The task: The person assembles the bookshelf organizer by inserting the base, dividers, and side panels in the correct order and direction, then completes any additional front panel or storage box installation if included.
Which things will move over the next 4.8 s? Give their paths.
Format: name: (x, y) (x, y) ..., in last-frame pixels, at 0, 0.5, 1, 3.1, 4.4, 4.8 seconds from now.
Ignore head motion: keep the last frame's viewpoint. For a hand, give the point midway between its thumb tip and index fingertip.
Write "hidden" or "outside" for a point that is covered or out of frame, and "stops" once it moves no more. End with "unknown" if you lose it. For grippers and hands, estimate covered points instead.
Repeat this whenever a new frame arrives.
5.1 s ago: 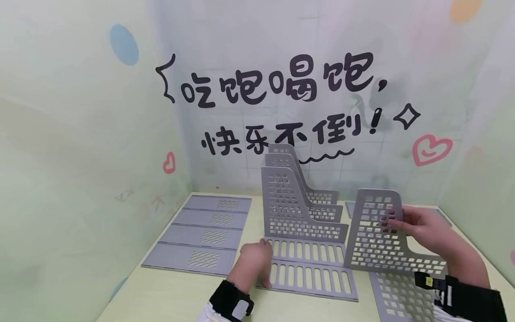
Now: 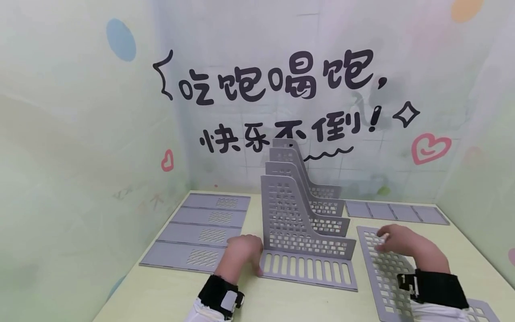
gray perforated side panel: (395, 282) (394, 282) (395, 276) (371, 258) (296, 254) (290, 255)
left hand: (252, 264) (252, 263) (252, 263) (252, 273) (248, 273) (255, 278)

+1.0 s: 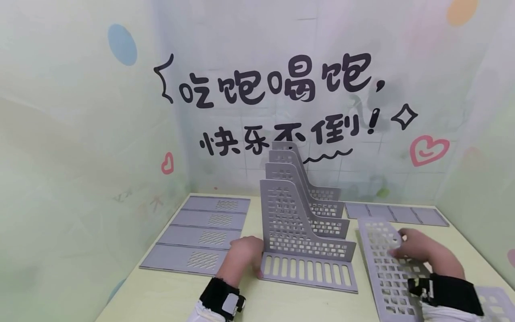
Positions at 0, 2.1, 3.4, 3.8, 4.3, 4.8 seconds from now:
gray perforated divider panel: (294, 227) (294, 227) (294, 227) (294, 227) (294, 227) (299, 208)
gray perforated side panel: (394, 277) (370, 259) (296, 256) (290, 257) stops
left hand: (252, 265) (252, 276) (248, 275) (255, 280) (247, 233) (253, 189)
right hand: (385, 245) (365, 243) (305, 260) (292, 258) (318, 245) (338, 246)

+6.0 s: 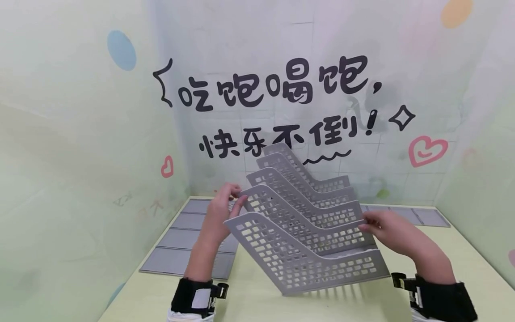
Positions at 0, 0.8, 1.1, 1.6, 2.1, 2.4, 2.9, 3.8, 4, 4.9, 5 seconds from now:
gray slotted organizer base with dividers: (307, 210) (329, 210) (326, 213) stops
gray perforated divider panel: (291, 225) (322, 246) (320, 248) (313, 252) (315, 249) (316, 249) (309, 251) stops
gray perforated side panel: (288, 261) (341, 282) (333, 285) (329, 286) (335, 285) (335, 285) (331, 286) stops
large gray vented back panel: (199, 235) (199, 235) (199, 235) (199, 235) (200, 235) (210, 241) (220, 244) stops
left hand: (238, 196) (247, 252) (248, 258) (235, 254) (223, 246) (234, 253) (244, 261) stops
right hand: (352, 231) (371, 209) (357, 208) (352, 208) (362, 211) (364, 211) (358, 213) (354, 214) stops

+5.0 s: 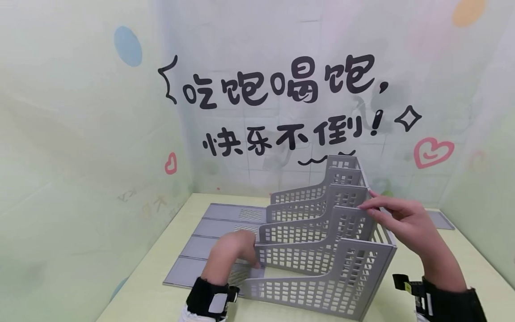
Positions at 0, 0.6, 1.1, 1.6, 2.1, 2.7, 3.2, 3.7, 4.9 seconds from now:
left hand: (250, 261) (263, 283) (262, 282) (271, 273) (253, 259) (251, 262) (266, 279) (267, 284) (271, 283)

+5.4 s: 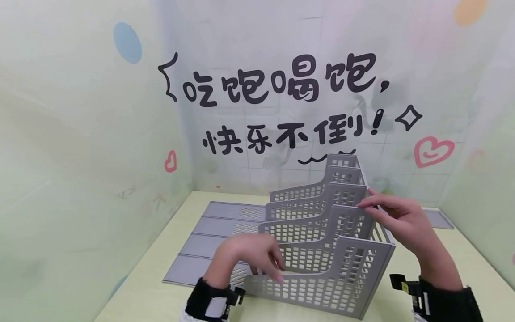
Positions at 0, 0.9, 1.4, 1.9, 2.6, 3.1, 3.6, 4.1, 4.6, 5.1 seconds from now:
left hand: (275, 273) (255, 239) (256, 217) (260, 216) (261, 217) (263, 200) (265, 198) (263, 198) (264, 215) (263, 218)

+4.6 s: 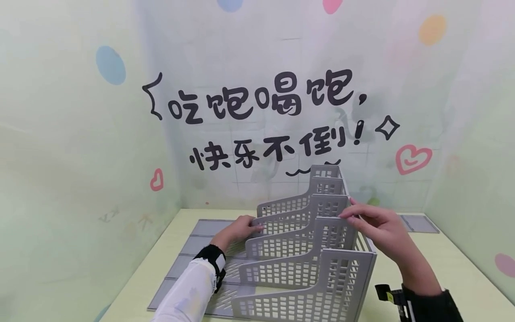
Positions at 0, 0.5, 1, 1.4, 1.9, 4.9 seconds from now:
large gray vented back panel: (211, 261) (211, 261) (211, 261) (211, 261) (211, 261) (278, 280)
left hand: (254, 230) (253, 233) (249, 234) (252, 224) (251, 222) (229, 267)

